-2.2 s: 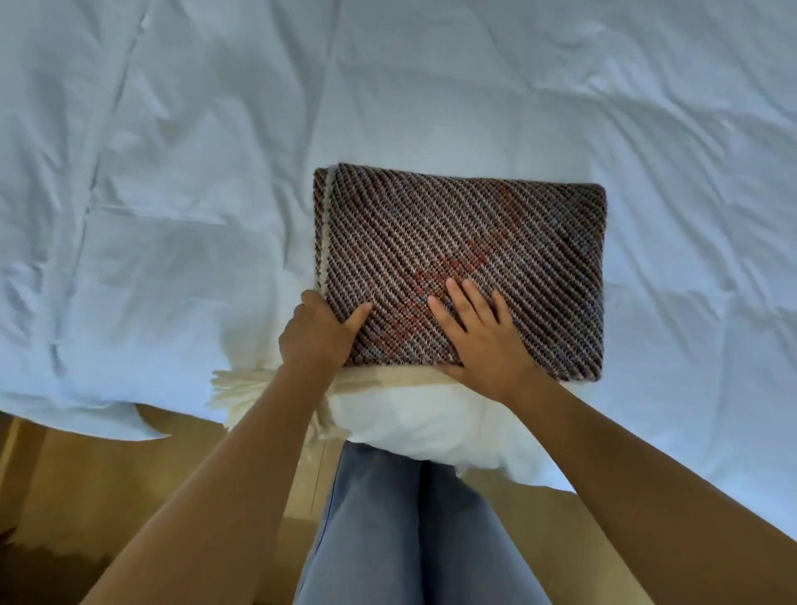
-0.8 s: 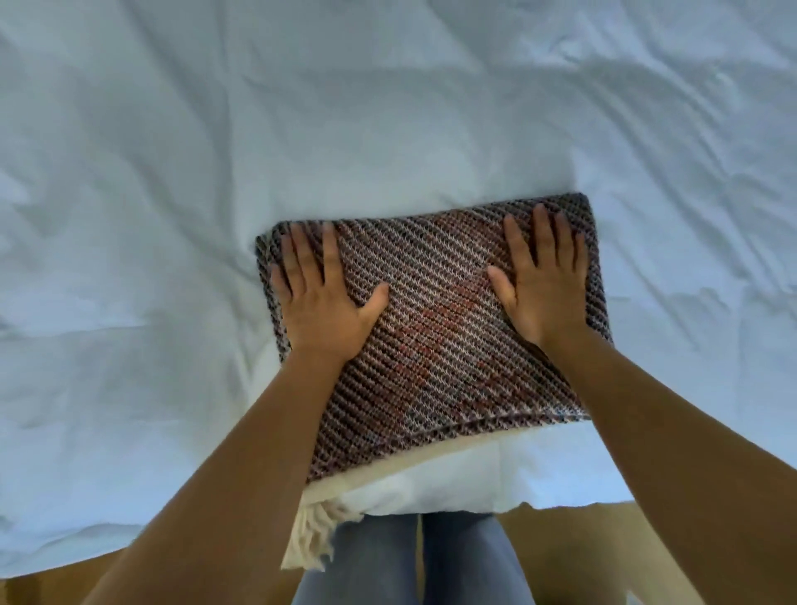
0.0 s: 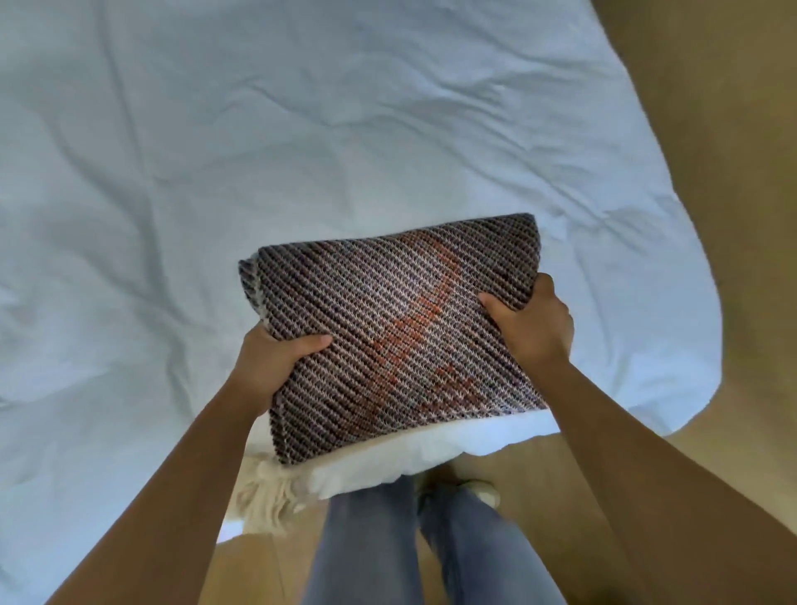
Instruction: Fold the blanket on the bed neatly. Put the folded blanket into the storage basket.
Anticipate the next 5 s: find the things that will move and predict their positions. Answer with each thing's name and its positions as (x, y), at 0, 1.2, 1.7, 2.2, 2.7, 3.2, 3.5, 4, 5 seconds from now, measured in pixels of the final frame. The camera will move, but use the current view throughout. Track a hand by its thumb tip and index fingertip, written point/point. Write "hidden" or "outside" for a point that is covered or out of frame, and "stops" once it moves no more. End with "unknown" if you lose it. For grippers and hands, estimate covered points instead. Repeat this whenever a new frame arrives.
dark woven blanket with tassels: (401, 334) outside outside hidden hidden hidden hidden hidden hidden
left hand: (333, 341)/(315, 316) outside outside unknown
right hand: (482, 289)/(525, 285) outside outside unknown

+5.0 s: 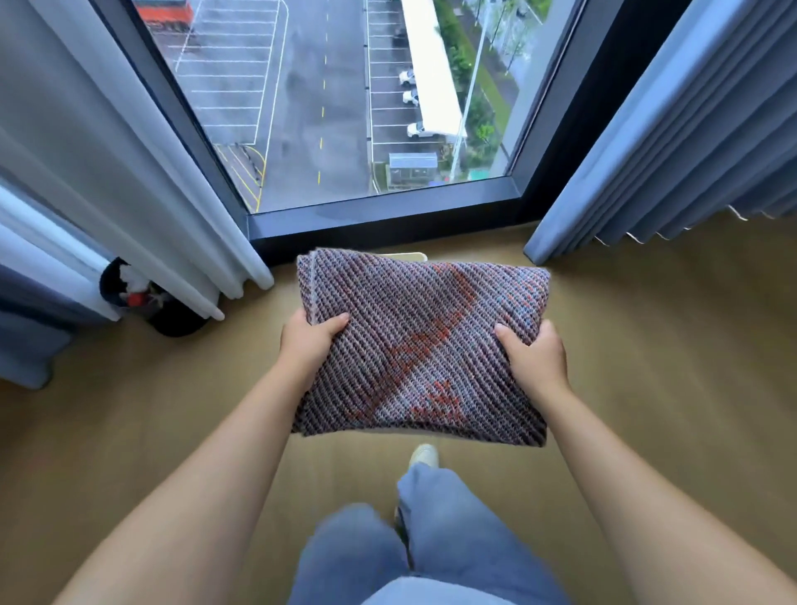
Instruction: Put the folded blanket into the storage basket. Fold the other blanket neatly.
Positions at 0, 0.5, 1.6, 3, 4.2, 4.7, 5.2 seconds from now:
dark woven blanket with tassels: (423, 347) (410, 178) (376, 271) (385, 235) hidden hidden hidden
left hand: (347, 313)/(334, 301) (368, 192)/(360, 191) (359, 283)/(341, 265) (436, 256)/(440, 239) outside unknown
right hand: (499, 323)/(515, 324) (466, 204)/(478, 206) (399, 285)/(413, 266) (455, 259)/(471, 246) unknown

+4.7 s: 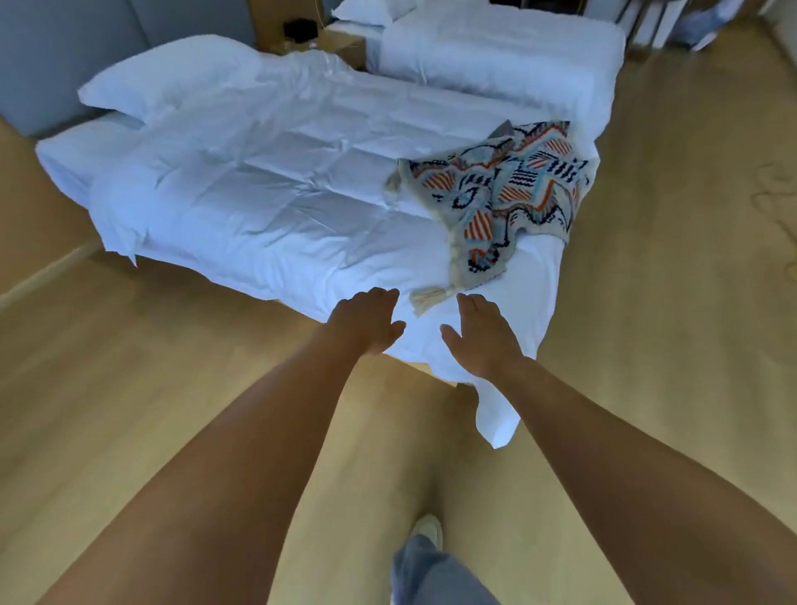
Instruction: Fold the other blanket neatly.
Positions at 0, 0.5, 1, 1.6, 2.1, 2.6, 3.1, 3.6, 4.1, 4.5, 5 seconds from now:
geometric patterned blanket with tassels: (501, 193) (501, 193) (501, 193) (491, 195) (436, 184) (377, 206) (423, 197) (434, 215) (428, 213) (419, 216) (429, 223)
left hand: (402, 319)/(392, 292) (403, 211)/(399, 198) (397, 173)/(398, 160) (397, 178)/(396, 179) (310, 174)/(312, 175) (242, 204)/(246, 197) (317, 219)/(330, 199) (370, 238)/(381, 233) (382, 265)/(400, 246) (426, 286)/(435, 262) (434, 316)/(456, 298)
right hand: (443, 323)/(461, 296) (434, 228)/(448, 222) (416, 195)/(428, 191) (420, 195)/(422, 192) (342, 190)/(343, 192) (294, 214)/(295, 215) (324, 223)/(331, 218) (385, 249)/(390, 247) (412, 243)/(420, 244) (440, 274)/(439, 276) (472, 331)/(478, 340)

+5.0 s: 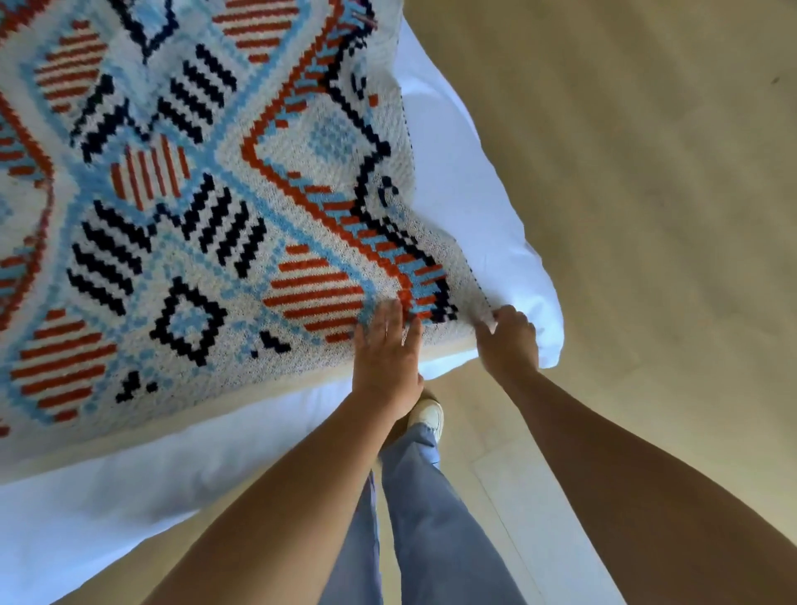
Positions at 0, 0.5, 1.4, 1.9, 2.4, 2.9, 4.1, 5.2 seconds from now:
geometric patterned blanket with tassels: (187, 187) (183, 121) (183, 121) (183, 121) (183, 121) (183, 121) (162, 17) (120, 84)
left hand: (423, 364)/(416, 304) (446, 291)/(429, 244) outside outside outside outside outside outside
right hand: (482, 321)/(494, 318) (493, 269)/(494, 254) outside outside outside outside outside outside

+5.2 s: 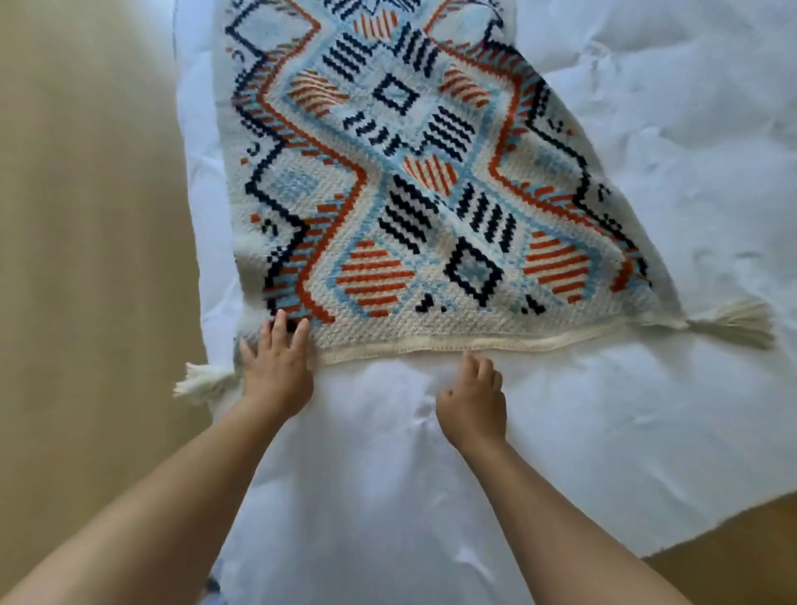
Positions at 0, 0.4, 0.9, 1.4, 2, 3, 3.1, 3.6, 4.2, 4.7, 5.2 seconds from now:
geometric patterned blanket with tassels: (411, 150) (414, 159) (394, 130) (394, 108) (382, 91) (344, 47) (342, 57) (333, 53) (341, 2) (351, 64) (357, 79)
left hand: (298, 362)/(300, 312) (241, 355)/(262, 333) (238, 279)/(246, 274) (207, 51)/(204, 65) outside outside outside outside outside outside outside
right hand: (453, 386)/(468, 349) (301, 357)/(335, 330) (320, 289)/(354, 314) (313, 85)/(318, 86) outside outside outside outside outside outside/(423, 3) outside

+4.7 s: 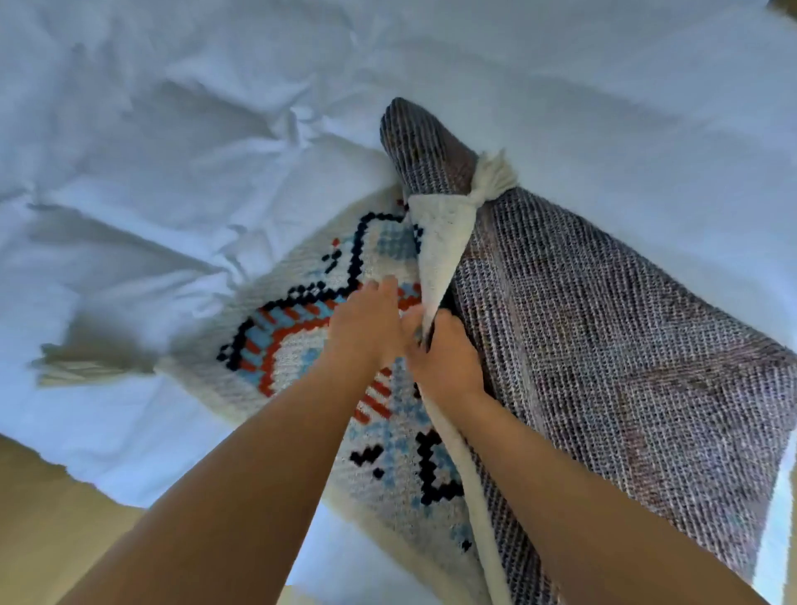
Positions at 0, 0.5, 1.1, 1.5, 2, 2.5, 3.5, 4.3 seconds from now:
geometric patterned blanket with tassels: (536, 362) (510, 337) (413, 377) (398, 381) (379, 370) (392, 358) (427, 318) (389, 302)
left hand: (424, 301)/(393, 278) (370, 258)/(363, 224) (201, 367)/(176, 310) (161, 331)/(151, 326) (129, 364)/(77, 330) (187, 335)/(198, 323) (364, 217)/(351, 222) (295, 221)/(279, 224)
right hand: (404, 326)/(426, 322) (367, 351)/(378, 358) (241, 432)/(261, 423) (242, 424)/(262, 407) (221, 429)/(252, 406) (222, 363)/(242, 368) (401, 163)/(403, 161) (384, 124)/(382, 113)

